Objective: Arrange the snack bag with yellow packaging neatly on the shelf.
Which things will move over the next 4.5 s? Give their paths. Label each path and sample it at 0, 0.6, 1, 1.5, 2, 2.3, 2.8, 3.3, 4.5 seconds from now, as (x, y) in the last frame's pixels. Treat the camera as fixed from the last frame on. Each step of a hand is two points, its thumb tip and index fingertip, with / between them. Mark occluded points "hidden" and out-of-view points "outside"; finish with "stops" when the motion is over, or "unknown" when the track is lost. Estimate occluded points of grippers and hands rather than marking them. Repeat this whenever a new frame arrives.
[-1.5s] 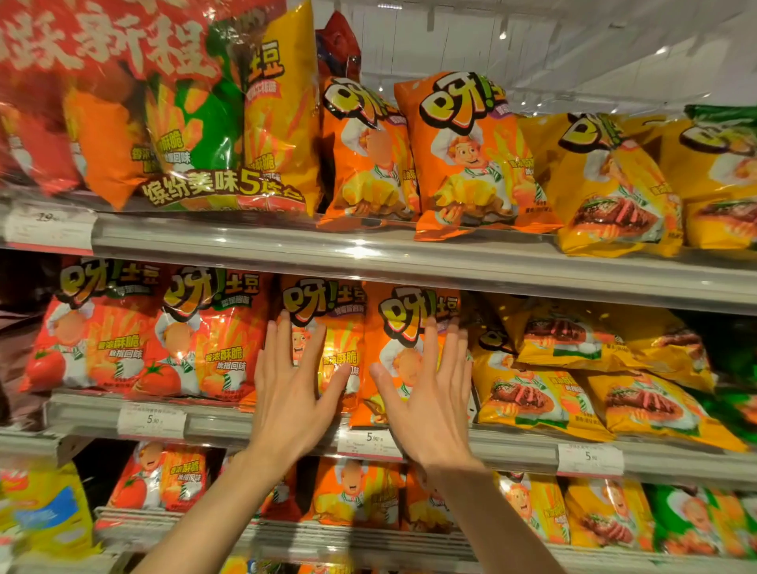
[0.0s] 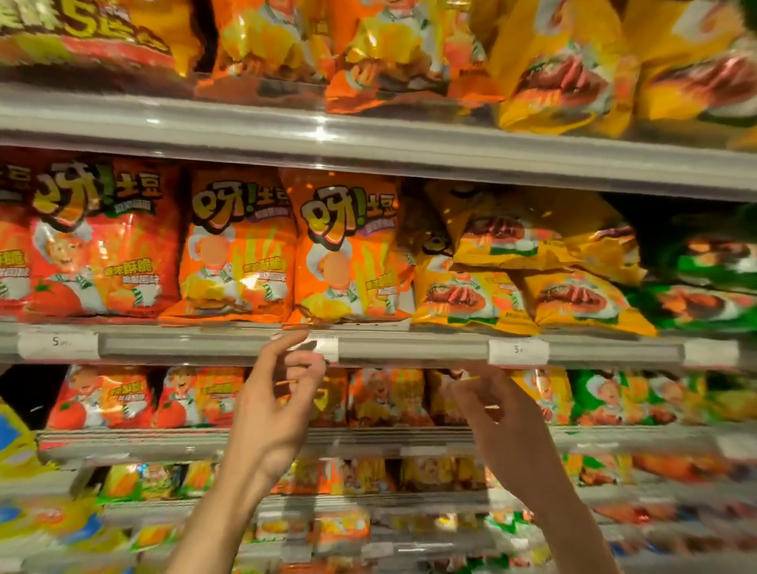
yellow chef snack bag: (503, 231) (503, 231) (505, 234) (486, 237) (466, 257) (476, 268) (380, 268) (365, 272) (361, 269)
yellow chef snack bag: (471, 296) (471, 296) (471, 296) (471, 296) (471, 296) (465, 286) (454, 269) (446, 275) (446, 249)
left hand: (320, 365)/(311, 338) (491, 304)/(467, 279) (509, 229)/(446, 220) (470, 226)/(443, 224) (461, 244)/(423, 234) (476, 215)/(451, 240) (370, 230)/(355, 236) (354, 226)/(323, 235) (351, 228)/(326, 234)
right hand: (456, 385)/(455, 367) (591, 349)/(582, 336) (595, 275)/(605, 237) (572, 266)/(573, 239) (512, 240)/(520, 228) (524, 259)/(532, 233) (456, 243)/(466, 225) (450, 262)/(486, 238) (439, 256)/(488, 220)

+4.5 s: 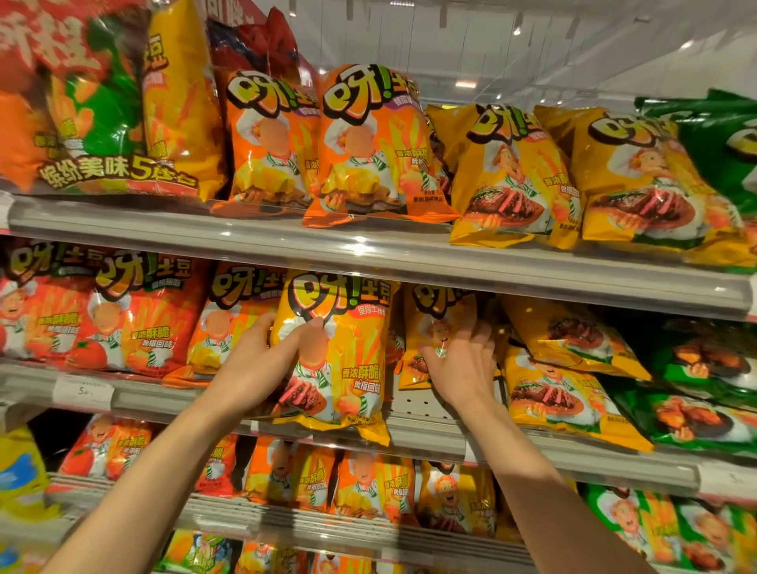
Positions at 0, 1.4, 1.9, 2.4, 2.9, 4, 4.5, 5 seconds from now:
yellow chef snack bag: (334, 352) (442, 350) (443, 340) stops
yellow chef snack bag: (574, 335) (574, 335) (574, 335) (574, 335) (591, 337) (571, 378) (518, 378) (466, 368)
yellow chef snack bag: (562, 399) (562, 399) (562, 399) (562, 399) (562, 399) (562, 399) (562, 399) (543, 371)
left hand: (318, 316)/(307, 318) (427, 367)/(410, 314) (388, 404)/(385, 377) (496, 427)/(493, 409) (591, 345)/(536, 323) (561, 394)/(539, 347) (529, 355)/(477, 305) (462, 349)/(428, 300)
right hand: (423, 343)/(473, 311) (456, 347)/(475, 319) (506, 435)/(497, 425) (638, 475)/(629, 467) (684, 425)/(662, 412) (609, 356)/(631, 325) (567, 345)/(571, 311) (520, 372)/(564, 353)

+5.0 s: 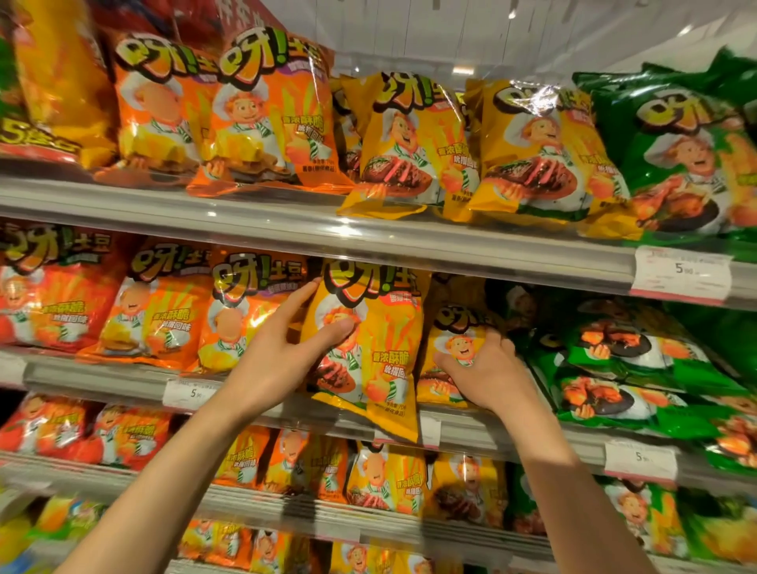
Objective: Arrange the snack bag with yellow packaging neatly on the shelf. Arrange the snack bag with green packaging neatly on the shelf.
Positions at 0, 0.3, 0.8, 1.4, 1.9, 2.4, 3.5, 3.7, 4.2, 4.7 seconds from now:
yellow chef snack bag: (352, 316) (352, 316) (352, 316) (352, 316) (366, 328) stops
yellow chef snack bag: (367, 343) (363, 341) (365, 338) (415, 348) (454, 341) (453, 338) (461, 337) stops
yellow chef snack bag: (459, 349) (467, 329) (454, 326) (483, 303) hidden hidden hidden hidden hidden hidden
left hand: (347, 321)/(326, 274) (343, 317)/(321, 271) (345, 314)/(317, 268) (410, 330)/(373, 282) (380, 330)/(356, 299) (380, 336)/(359, 304) (436, 446)/(436, 425) (517, 451)/(515, 430) (647, 363)/(589, 330) (618, 335)/(572, 315)
right hand: (435, 350)/(488, 332) (457, 324)/(502, 313) (441, 344)/(500, 311) (464, 312)/(478, 308) (474, 316)/(508, 301) (426, 345)/(482, 301) (567, 496)/(564, 470) (655, 496)/(642, 477) outside (749, 357)/(731, 331)

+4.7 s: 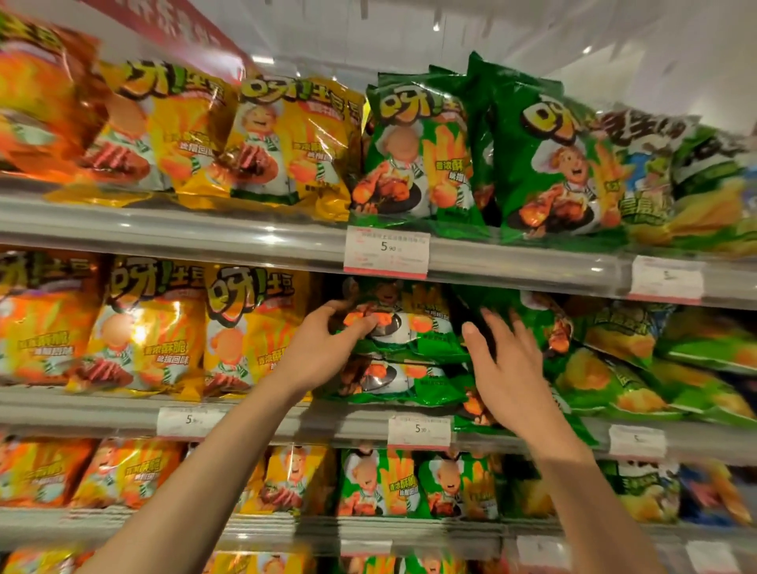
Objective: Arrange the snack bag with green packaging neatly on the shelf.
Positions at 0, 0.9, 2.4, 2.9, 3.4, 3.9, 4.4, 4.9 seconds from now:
green chef snack bag: (396, 320) (354, 371) (250, 356) (300, 364) (369, 338) stops
green chef snack bag: (390, 380) hidden (371, 318) (386, 323) hidden hidden hidden hidden
left hand: (373, 314)/(355, 299) (329, 336)/(317, 310) (215, 336)/(196, 302) (273, 349)/(253, 313) (357, 323)/(328, 295) (346, 339)/(317, 295) (312, 407)/(313, 382) (442, 401)/(436, 381)
right hand: (471, 326)/(481, 305) (372, 369)/(408, 313) (361, 347)/(396, 344) (389, 326)/(412, 313) (395, 334)/(420, 317) (390, 344)/(422, 316) (437, 442)/(443, 413) (580, 423)/(567, 408)

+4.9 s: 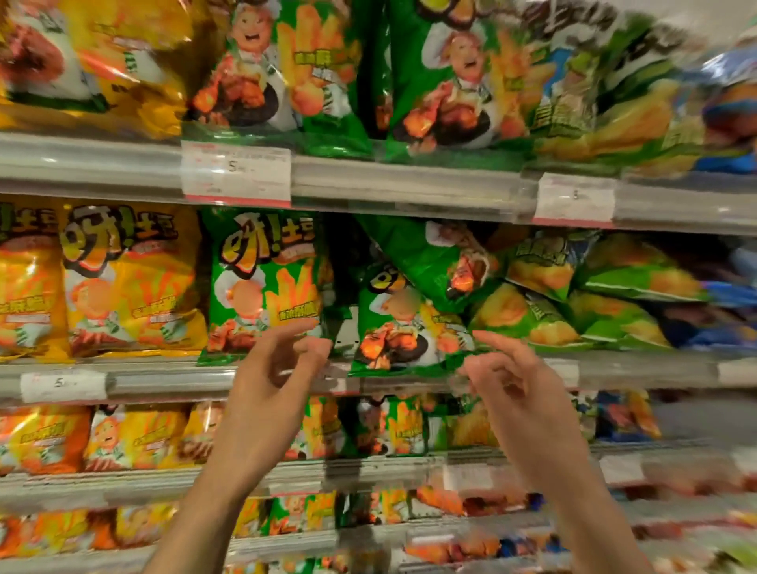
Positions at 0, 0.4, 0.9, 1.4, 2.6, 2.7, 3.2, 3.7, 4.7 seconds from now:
green chef snack bag: (432, 257) (432, 257) (431, 262) (409, 297) (264, 309) (269, 308) (269, 308) (282, 307) (390, 289)
green chef snack bag: (408, 325) (408, 325) (408, 325) (408, 325) (384, 283) (381, 281) (386, 279) (390, 276) hidden
left hand: (323, 346)/(322, 325) (417, 283)/(393, 272) (441, 237)/(380, 228) (398, 278)/(370, 251) (235, 279)/(208, 254) (237, 280)/(211, 253) (238, 283)/(215, 254) (256, 283)/(231, 257) (293, 291)/(273, 258)
right hand: (470, 359)/(464, 345) (512, 315)/(507, 297) (481, 277)/(472, 253) (461, 262)/(469, 254) (387, 259)/(427, 231) (377, 260)/(413, 228) (364, 300)/(416, 272) (379, 279)/(431, 246) (386, 285)/(446, 243)

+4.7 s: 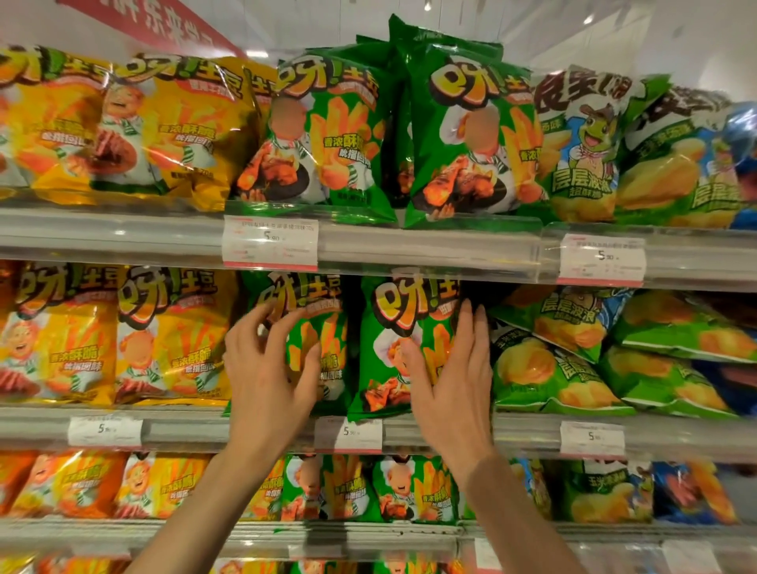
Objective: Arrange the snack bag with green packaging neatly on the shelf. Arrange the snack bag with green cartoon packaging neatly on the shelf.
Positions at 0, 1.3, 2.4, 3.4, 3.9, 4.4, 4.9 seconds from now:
green cartoon frog chip bag: (565, 316) (565, 316) (565, 316) (566, 328) (562, 346) (530, 382) (457, 371)
green cartoon frog chip bag: (550, 379) (550, 379) (550, 379) (550, 379) (550, 379) (543, 366) (536, 353)
left hand: (317, 347)/(299, 313) (306, 357)/(293, 324) (574, 398)/(562, 376) (632, 365)/(566, 312) (550, 330)/(520, 304) (544, 348)/(498, 293) (472, 353)/(415, 289)
right hand: (407, 344)/(468, 300) (416, 382)/(445, 339) (684, 439)/(668, 423) (645, 339)/(620, 337) (623, 333)/(630, 356) (599, 408)/(594, 388) (524, 344)/(557, 324)

